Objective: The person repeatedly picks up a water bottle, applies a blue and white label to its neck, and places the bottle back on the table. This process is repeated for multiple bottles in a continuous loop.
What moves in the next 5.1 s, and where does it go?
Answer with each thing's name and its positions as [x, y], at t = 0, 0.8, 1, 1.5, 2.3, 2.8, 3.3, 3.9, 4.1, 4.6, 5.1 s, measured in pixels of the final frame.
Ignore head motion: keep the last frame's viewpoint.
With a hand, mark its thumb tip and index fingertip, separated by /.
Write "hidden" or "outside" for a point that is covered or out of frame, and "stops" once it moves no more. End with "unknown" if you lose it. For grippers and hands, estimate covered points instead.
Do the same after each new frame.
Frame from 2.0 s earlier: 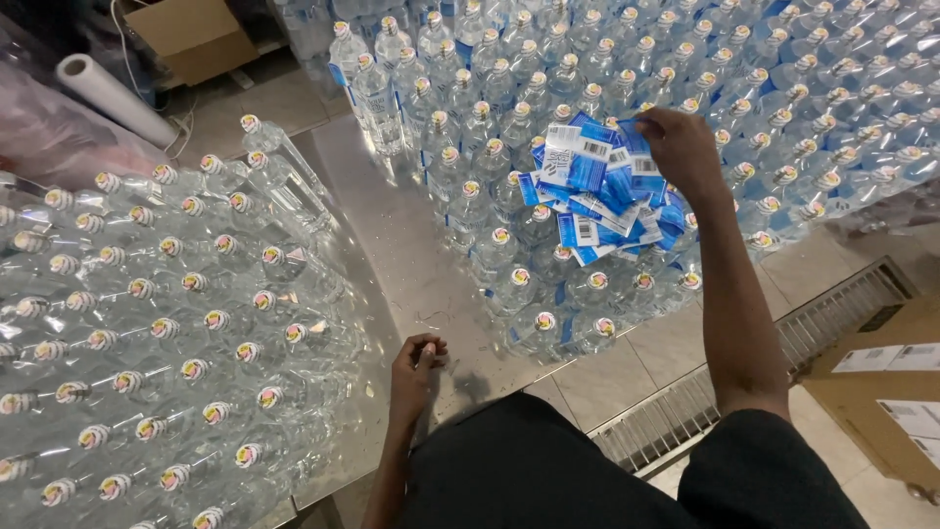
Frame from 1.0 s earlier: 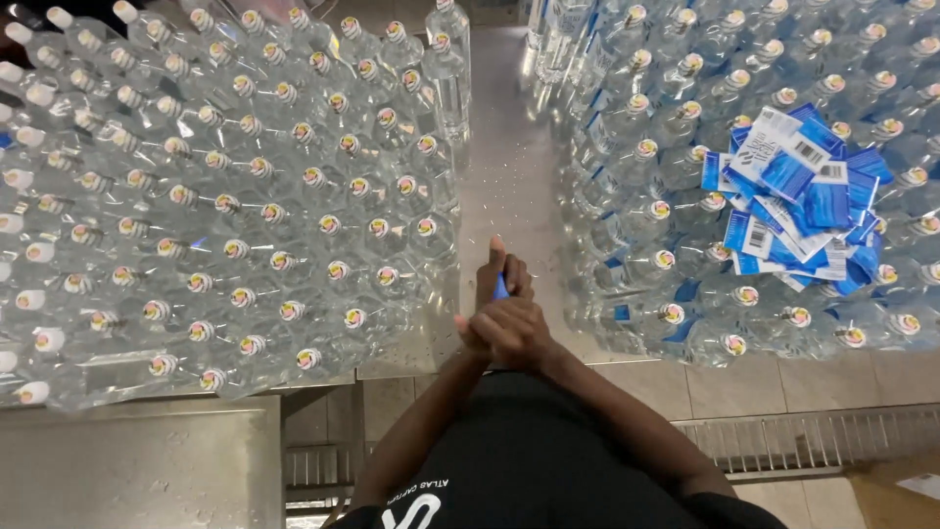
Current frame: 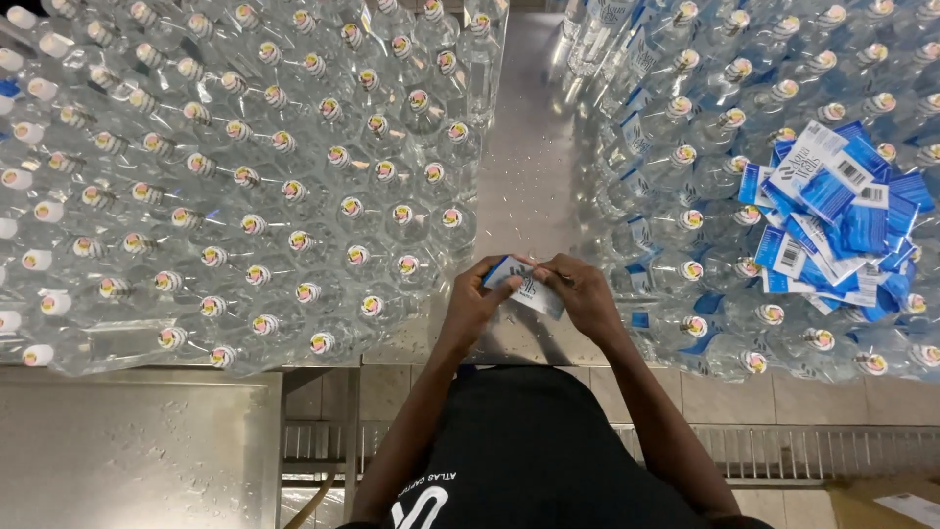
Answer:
blue and white sleeve label: [524, 285] [529, 295] [515, 278] [526, 287] [517, 296] [516, 313] [523, 312] [484, 325] [469, 317] [509, 270] [537, 271]
clear water bottle: [454, 235] [454, 235] [454, 235] [454, 235] [454, 235] [454, 235] [454, 235] [454, 235] [457, 239] [515, 273] [535, 281]
left hand: [522, 279]/[519, 257] [516, 258]/[531, 296] [497, 247]/[513, 285] [523, 278]/[520, 263] [498, 269]/[530, 265] [514, 302]/[517, 281] [501, 319]/[513, 271] [449, 329]/[455, 306] [450, 321]/[443, 301] [499, 292]/[497, 231] [526, 280]/[545, 226]
right hand: [536, 272]/[532, 273] [532, 267]/[545, 289] [527, 271]/[543, 270] [528, 284]/[539, 283] [530, 300]/[541, 314] [528, 298]/[534, 309] [540, 301]/[538, 310] [450, 265]/[468, 209] [451, 267]/[464, 217] [502, 299]/[517, 247] [561, 283]/[553, 255]

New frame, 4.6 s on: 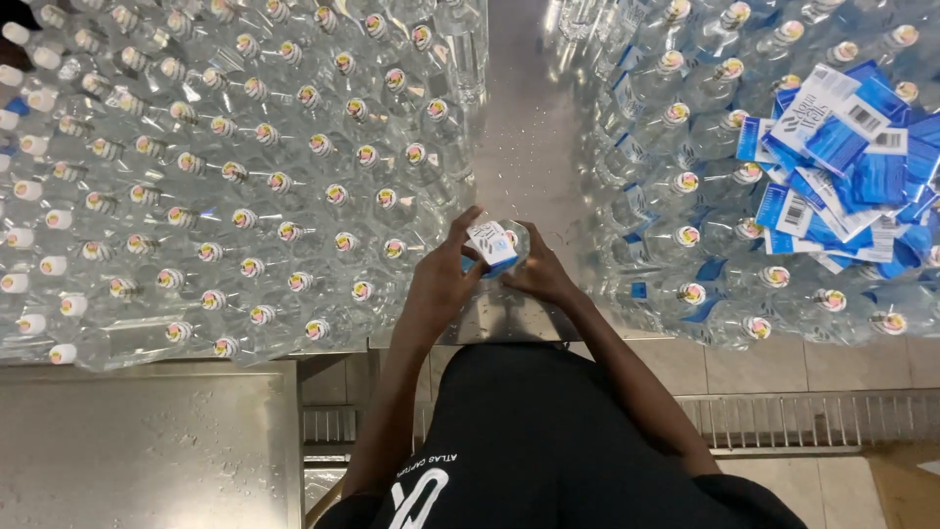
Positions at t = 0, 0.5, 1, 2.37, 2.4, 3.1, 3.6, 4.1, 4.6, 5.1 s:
blue and white sleeve label: [492, 244] [524, 245] [509, 251] [508, 259] [508, 259] [510, 260] [509, 264] [506, 252] [561, 96] outside
clear water bottle: [510, 248] [530, 253] [512, 251] [507, 252] [507, 252] [508, 255] [509, 254] [514, 250] [554, 112] [599, 9]
left hand: [484, 267]/[477, 205] [517, 254]/[532, 197] [502, 246]/[515, 199] [477, 234]/[491, 214] [477, 233]/[492, 214] [478, 227]/[484, 228] [476, 227]/[481, 230] [482, 226]/[487, 228] [490, 243]/[476, 225] [487, 267]/[473, 251]
right hand: [496, 275]/[509, 221] [553, 255]/[542, 226] [523, 240]/[510, 219] [512, 269]/[523, 222] [511, 269]/[523, 222] [500, 277]/[526, 216] [499, 274]/[528, 215] [501, 246]/[509, 224] [575, 70]/[567, 54] outside

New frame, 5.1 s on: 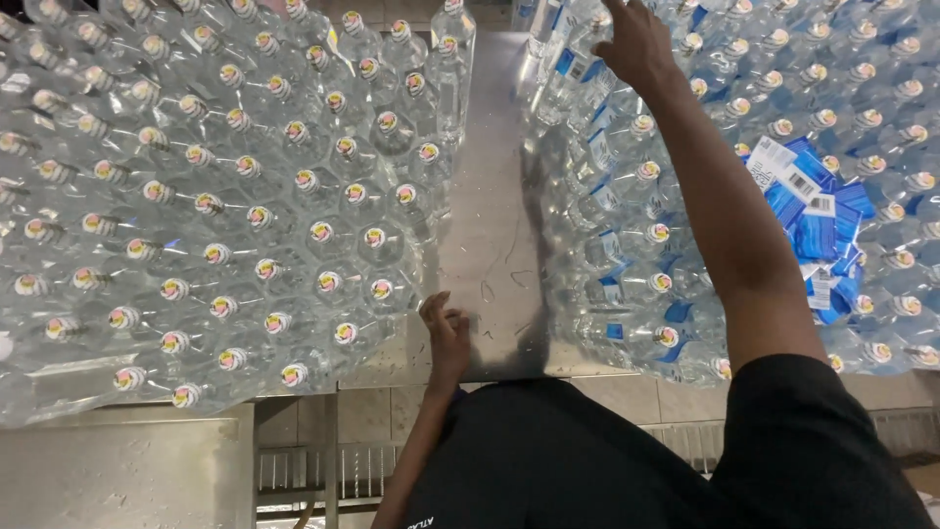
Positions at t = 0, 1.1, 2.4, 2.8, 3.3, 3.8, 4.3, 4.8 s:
blue and white sleeve label: [783, 176] [773, 185] hidden [516, 301] [508, 299] [499, 303] [496, 329] [493, 333]
left hand: [463, 311]/[449, 293] [512, 316]/[511, 301] [492, 258]/[509, 301] [483, 248]/[496, 285] [517, 305]/[507, 279] [510, 298]/[495, 311] [497, 331]/[493, 284] [487, 331]/[482, 284]
right hand: [593, 48]/outside [787, 184]/[780, 166] [487, 318]/[504, 342] [508, 307]/[524, 286] [525, 292]/[528, 287] [505, 319]/[518, 309] [493, 326]/[495, 323] [490, 329]/[502, 324]

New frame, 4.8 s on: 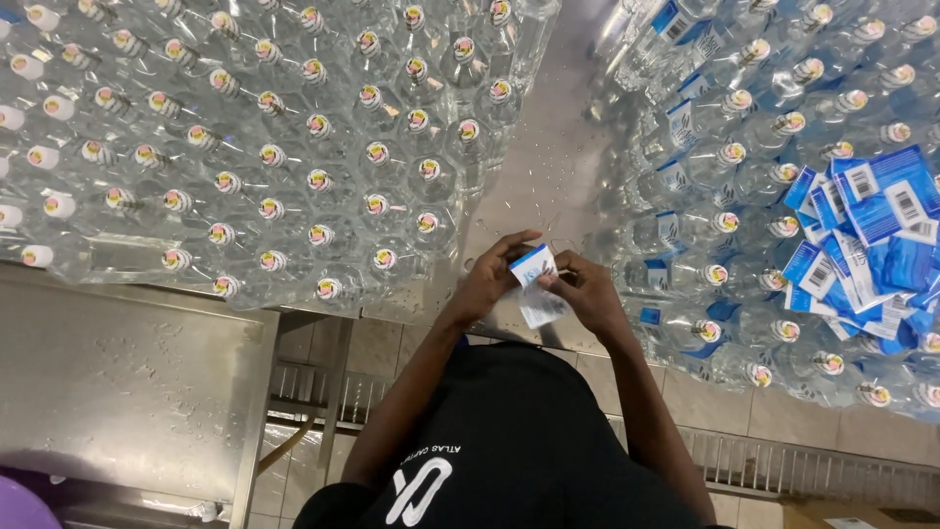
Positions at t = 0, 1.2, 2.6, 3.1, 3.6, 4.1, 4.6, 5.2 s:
blue and white sleeve label: [538, 284] [528, 276] [536, 212] [565, 237] [558, 245] [552, 250] stops
clear water bottle: [532, 32] [532, 32] [557, 208] [556, 246] [557, 241] [553, 242] stops
left hand: [533, 280]/[537, 232] [506, 303]/[513, 234] [522, 229]/[508, 174] [561, 247]/[578, 185] [544, 253]/[564, 203] [534, 222]/[554, 203] [536, 215]/[550, 202] [531, 210]/[552, 208]
right hand: [535, 279]/[547, 277] [541, 247]/[537, 230] [537, 223]/[562, 191] [547, 274]/[559, 225] [578, 240]/[575, 216] [578, 230]/[568, 209] [581, 233]/[570, 213] [587, 231]/[570, 215]

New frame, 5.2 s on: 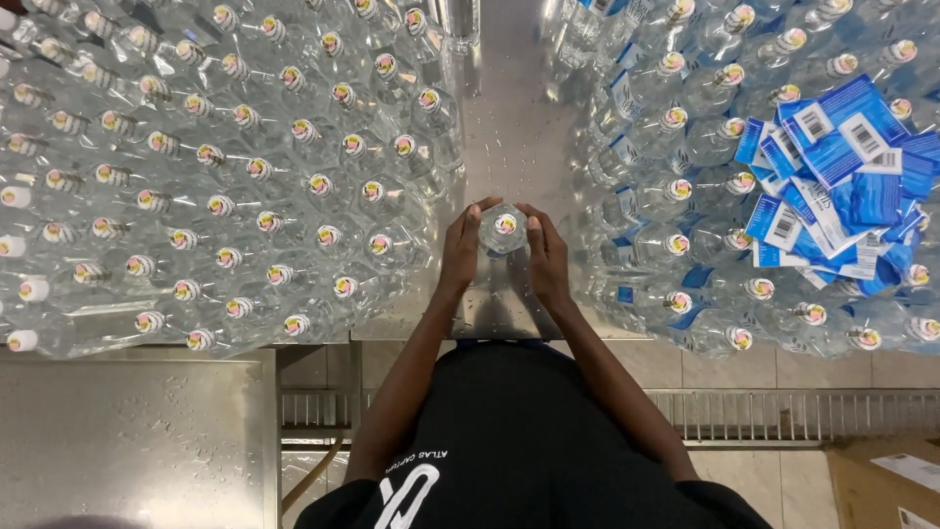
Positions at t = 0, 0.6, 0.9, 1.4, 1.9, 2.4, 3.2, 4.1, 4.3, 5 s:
blue and white sleeve label: [502, 244] [504, 246] [505, 244] [499, 241] [519, 184] [598, 23] [598, 43] stops
clear water bottle: [502, 235] [503, 235] [504, 235] [500, 235] [518, 187] [592, 34] [591, 56] stops
blue and white sleeve label: [850, 129] [850, 129] [850, 129] [850, 129] [850, 129] [850, 129] [835, 128] [569, 236] [540, 243] [508, 257]
left hand: [475, 207]/[499, 200] [475, 207]/[496, 199] [467, 209]/[488, 206] [470, 212]/[477, 213] [477, 187]/[482, 181] [477, 235]/[471, 222] [517, 251]/[516, 239] [574, 234]/[557, 226] [525, 221]/[534, 232] [477, 194]/[488, 234]
right hand: [535, 219]/[519, 205] [536, 223]/[519, 208] [537, 221]/[519, 206] [492, 246]/[505, 207] [530, 181]/[532, 159] [613, 12]/outside [809, 149]/[811, 137] [621, 220]/[616, 207] [570, 214]/[574, 232] [495, 264]/[512, 231]

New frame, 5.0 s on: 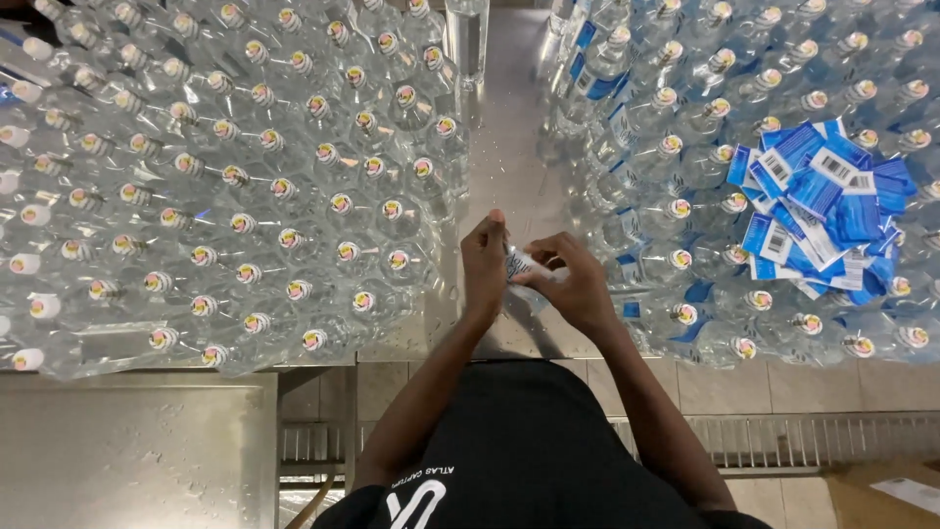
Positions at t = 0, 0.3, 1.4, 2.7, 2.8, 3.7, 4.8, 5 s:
blue and white sleeve label: [524, 270] [527, 268] [523, 259] [424, 347] [404, 359] [530, 258] [536, 290] [528, 291]
clear water bottle: [467, 34] [467, 34] [467, 34] [460, 23] [460, 20] [520, 268] [528, 281] [525, 280]
left hand: [497, 210]/[507, 247] [532, 255]/[517, 229] [507, 262]/[498, 252] [407, 351]/[400, 323] [411, 351]/[395, 332] [530, 273]/[535, 206] [501, 264]/[522, 237] [504, 258]/[525, 238]
right hand: [513, 275]/[529, 245] [532, 258]/[540, 255] [553, 246]/[548, 246] [442, 49]/outside [442, 46]/outside [498, 280]/[519, 243] [552, 271]/[536, 254] [544, 265]/[534, 245]

